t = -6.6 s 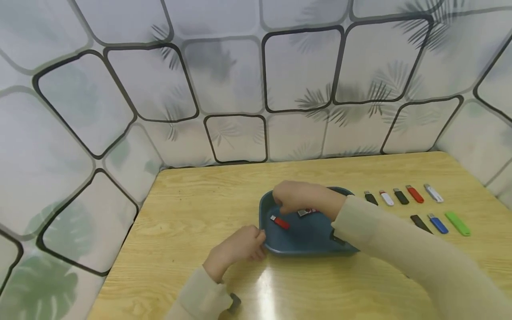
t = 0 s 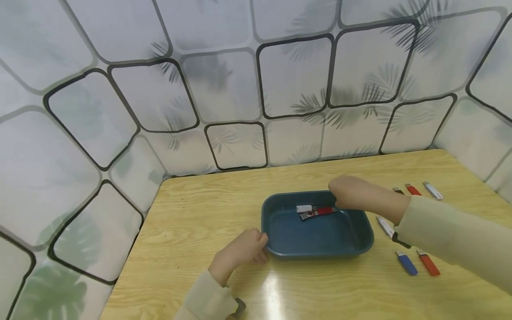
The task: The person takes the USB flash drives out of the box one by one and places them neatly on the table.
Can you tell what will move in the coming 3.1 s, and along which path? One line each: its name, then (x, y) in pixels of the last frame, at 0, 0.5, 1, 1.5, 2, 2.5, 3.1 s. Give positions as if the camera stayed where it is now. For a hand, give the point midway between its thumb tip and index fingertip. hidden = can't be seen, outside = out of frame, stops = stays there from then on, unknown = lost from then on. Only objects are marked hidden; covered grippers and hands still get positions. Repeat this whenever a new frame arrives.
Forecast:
red and silver swivel USB flash drive: (309, 215) (309, 215) (302, 217) (307, 224) (314, 222) (314, 225) (324, 222)
right hand: (337, 203) (307, 211) (304, 215) (304, 220) (307, 210) (314, 216) (316, 220)

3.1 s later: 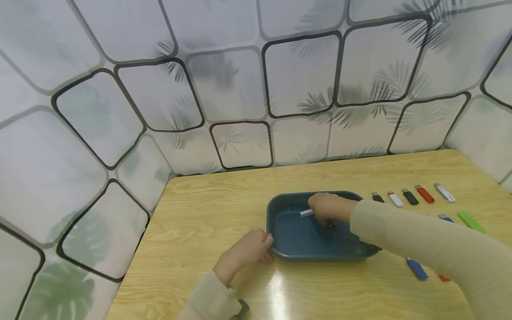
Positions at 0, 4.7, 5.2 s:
red and silver swivel USB flash drive: (330, 224) (469, 271) (469, 271)

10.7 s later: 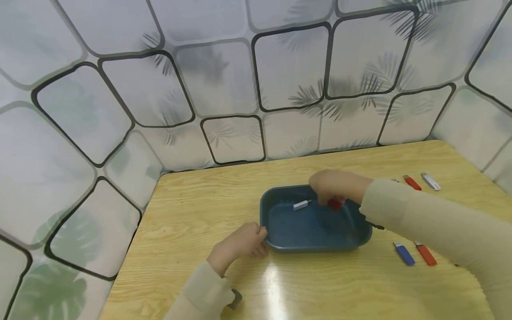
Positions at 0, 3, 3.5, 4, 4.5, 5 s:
dark red USB flash drive: (334, 204) hidden (473, 251) (473, 251) hidden hidden

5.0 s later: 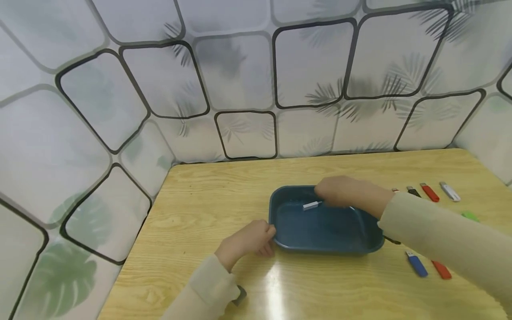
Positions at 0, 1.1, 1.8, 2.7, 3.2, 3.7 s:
white USB flash drive: (311, 205) (311, 214) (318, 218) (330, 217) (331, 208) hidden
right hand: (327, 203) (314, 211) (317, 213) (320, 212) (322, 205) unknown

